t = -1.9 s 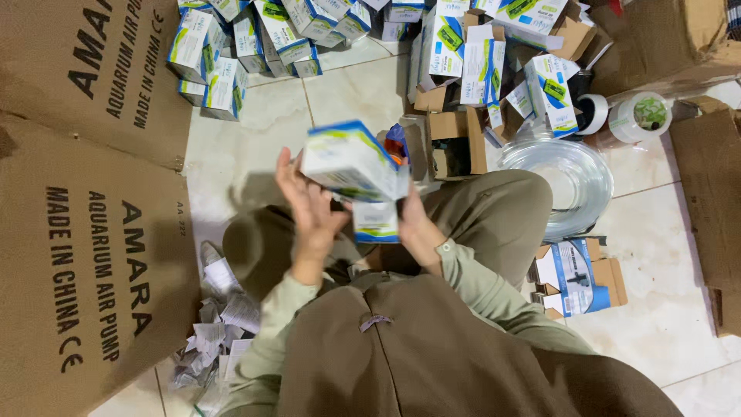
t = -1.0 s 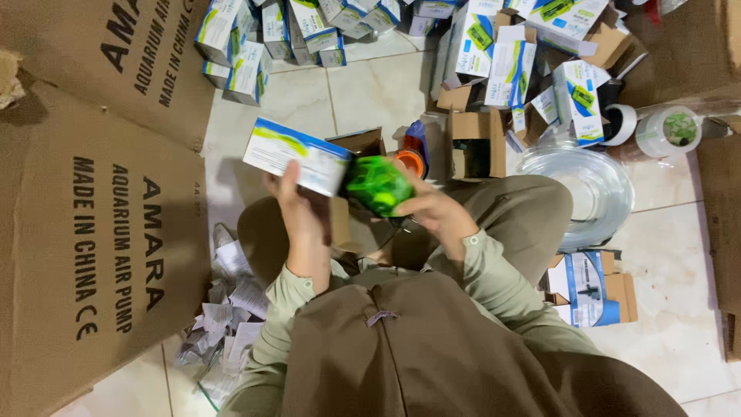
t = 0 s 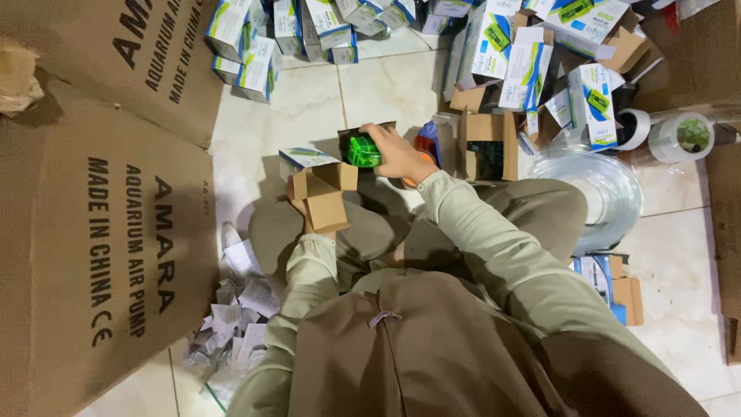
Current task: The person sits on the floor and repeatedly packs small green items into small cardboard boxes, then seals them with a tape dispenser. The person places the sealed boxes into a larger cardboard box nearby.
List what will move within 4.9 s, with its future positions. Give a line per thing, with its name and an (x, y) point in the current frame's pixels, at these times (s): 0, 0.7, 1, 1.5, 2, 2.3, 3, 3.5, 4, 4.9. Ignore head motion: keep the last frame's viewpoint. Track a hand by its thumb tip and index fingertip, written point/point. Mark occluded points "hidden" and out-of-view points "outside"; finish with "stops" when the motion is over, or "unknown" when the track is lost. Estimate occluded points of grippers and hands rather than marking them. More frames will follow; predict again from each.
white, blue and green product box: (315, 181) (317, 174) (317, 171) (318, 168) (328, 173) (336, 174) (343, 170) (374, 209) (408, 240) (407, 242)
left hand: (285, 180)/(304, 167) (290, 173)/(306, 167) (293, 171)/(308, 166) (296, 173)/(312, 165) (315, 178)/(327, 166) (315, 173)/(323, 161) (324, 169)/(335, 162) (373, 209)/(361, 182) (408, 262)/(397, 199) (404, 270)/(400, 213)
right hand: (375, 177)/(358, 136) (368, 185)/(361, 142) (359, 178)/(358, 142) (355, 160)/(358, 141) (362, 162)/(364, 143) (362, 173)/(354, 162) (362, 170)/(356, 166) (401, 162)/(385, 156) (400, 217)/(401, 205) (398, 227)/(407, 225)

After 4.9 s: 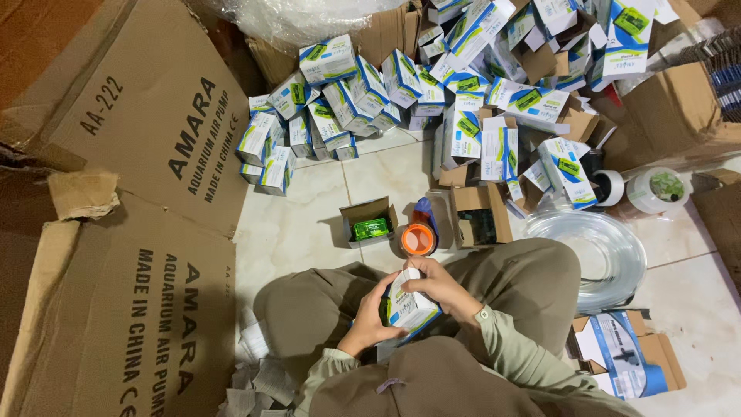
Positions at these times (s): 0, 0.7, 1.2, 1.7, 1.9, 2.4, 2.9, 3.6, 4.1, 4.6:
white, blue and green product box: (411, 305) (406, 303) (362, 290) (358, 277) (346, 276) (317, 288) (266, 347) (305, 301) (381, 267) (460, 241)
left hand: (410, 332)/(402, 278) (402, 327)/(386, 275) (362, 311)/(342, 259) (371, 317)/(342, 262) (362, 309)/(326, 256) (343, 312)/(305, 277) (290, 374)/(193, 388) (336, 321)/(264, 315) (375, 260)/(349, 251) (355, 258)/(336, 245)
right hand: (402, 291)/(409, 288) (424, 257)/(420, 257) (396, 281)/(386, 264) (380, 303)/(387, 290) (378, 294)/(382, 297) (333, 294)/(318, 272) (293, 280)/(292, 258) (324, 320)/(320, 289) (396, 280)/(406, 260) (482, 252)/(481, 241)

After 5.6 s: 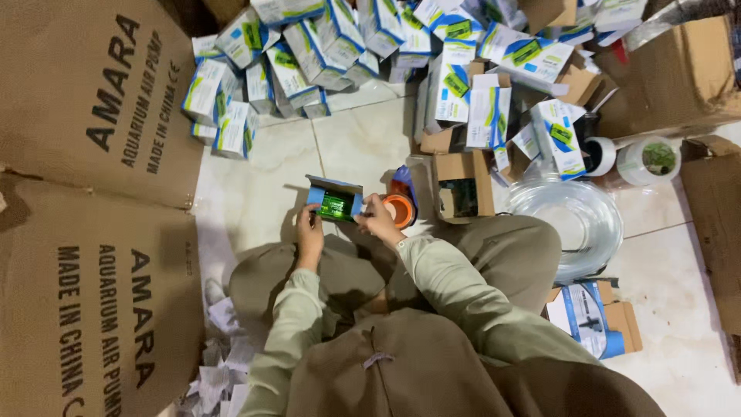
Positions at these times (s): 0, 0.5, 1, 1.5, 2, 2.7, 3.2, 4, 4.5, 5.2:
small blue cardboard box: (335, 202) (327, 206) (323, 203) (335, 207) (330, 202) (330, 200) (333, 221) (332, 226) (326, 223) (313, 220)
orange and blue tape dispenser: (399, 203) (399, 203) (399, 203) (395, 208) (351, 210) (368, 218) (363, 238) (360, 235) (350, 230) (346, 232)
left hand: (320, 221)/(320, 208) (319, 215)/(313, 205) (313, 211)/(301, 204) (318, 208)/(309, 196) (322, 208)/(314, 194) (361, 244)/(369, 203) (328, 242)/(333, 200) (332, 250)/(339, 211) (337, 250)/(341, 207) (324, 243)/(339, 206)
right hand: (353, 221)/(363, 206) (335, 228)/(333, 209) (349, 228)/(322, 212) (399, 219)/(416, 197) (368, 237)/(356, 217) (386, 250)/(373, 220) (380, 268)/(367, 238) (375, 266)/(365, 239) (369, 257)/(351, 223) (361, 260)/(352, 234)

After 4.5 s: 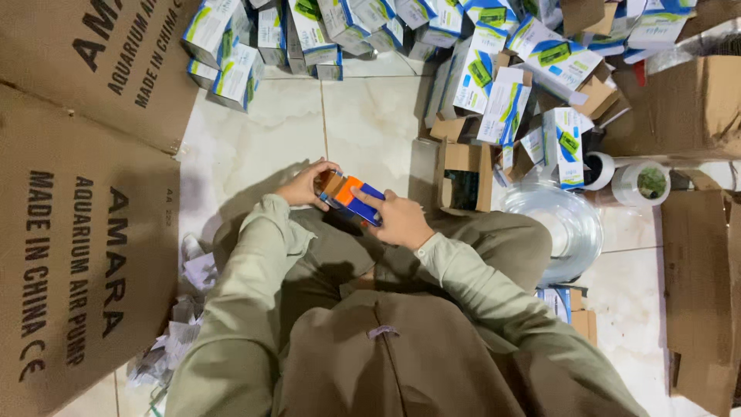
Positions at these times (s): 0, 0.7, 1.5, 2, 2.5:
small blue cardboard box: (330, 186) (317, 180) (322, 181) (312, 162) (317, 169)
orange and blue tape dispenser: (358, 197) (350, 198) (360, 197) (387, 198) (399, 191)
left hand: (334, 216)/(345, 173) (321, 207)/(343, 171) (312, 205)/(314, 161) (317, 184)/(292, 152) (336, 202)/(289, 174)
right hand: (370, 228)/(357, 190) (359, 230)/(353, 203) (373, 226)/(365, 207) (388, 195)/(400, 168) (323, 204)/(307, 169)

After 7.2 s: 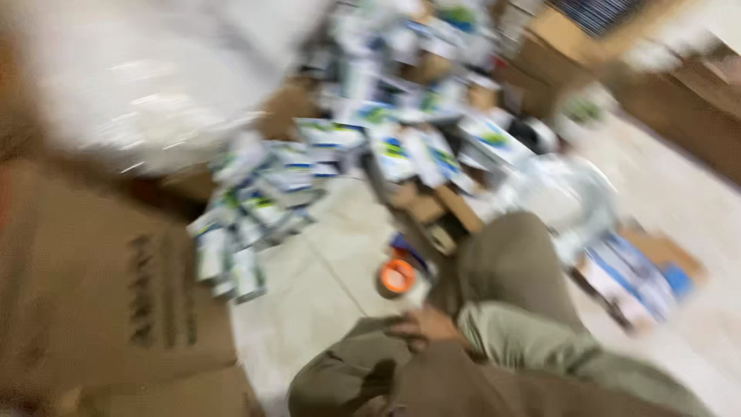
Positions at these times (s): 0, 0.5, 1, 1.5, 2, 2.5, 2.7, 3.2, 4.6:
blue and white folding box with pump picture: (634, 278) (634, 278) (634, 278) (642, 278) (429, 287) (359, 330) (365, 335) (367, 341) (357, 330)
right hand: (397, 337)/(399, 322) (558, 257)/(571, 242) (574, 296)/(576, 271) (593, 272)/(596, 264) (453, 316)/(431, 281) (403, 338)/(383, 295) (395, 313)/(400, 278) (398, 318)/(383, 301) (387, 345)/(390, 353)

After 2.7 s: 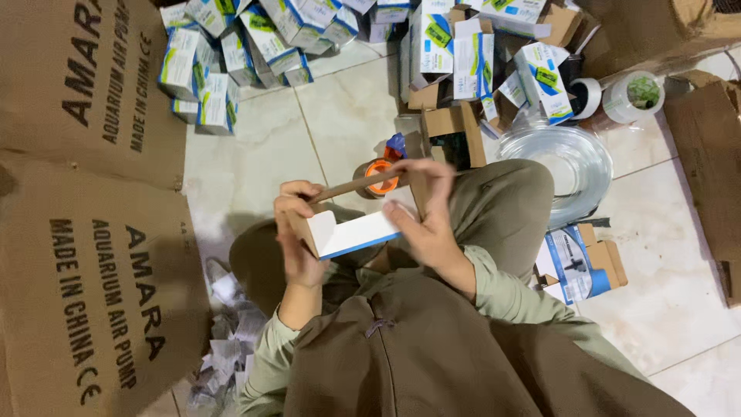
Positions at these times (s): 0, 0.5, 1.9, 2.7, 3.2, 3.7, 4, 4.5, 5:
blue and white folding box with pump picture: (357, 217) (353, 224) (353, 208) (336, 165) (351, 170) (361, 173) stops
coil of clear tubing: (556, 174) (556, 174) (556, 174) (556, 174) (556, 174) (555, 183) (572, 186) (630, 185) (642, 189)
left hand: (285, 245)/(309, 219) (332, 232)/(313, 214) (335, 244)/(330, 187) (263, 171)/(257, 164) (272, 176)/(266, 167) (282, 178)/(278, 170) (277, 177)/(256, 173) (339, 178)/(306, 162) (398, 139)/(409, 153)
right hand: (387, 210)/(411, 177) (389, 216)/(383, 193) (362, 237)/(360, 245) (558, 190)/(561, 181) (542, 222)/(556, 228) (546, 221)/(554, 227) (584, 208)/(577, 208) (561, 179)/(556, 178) (541, 227)/(516, 236)

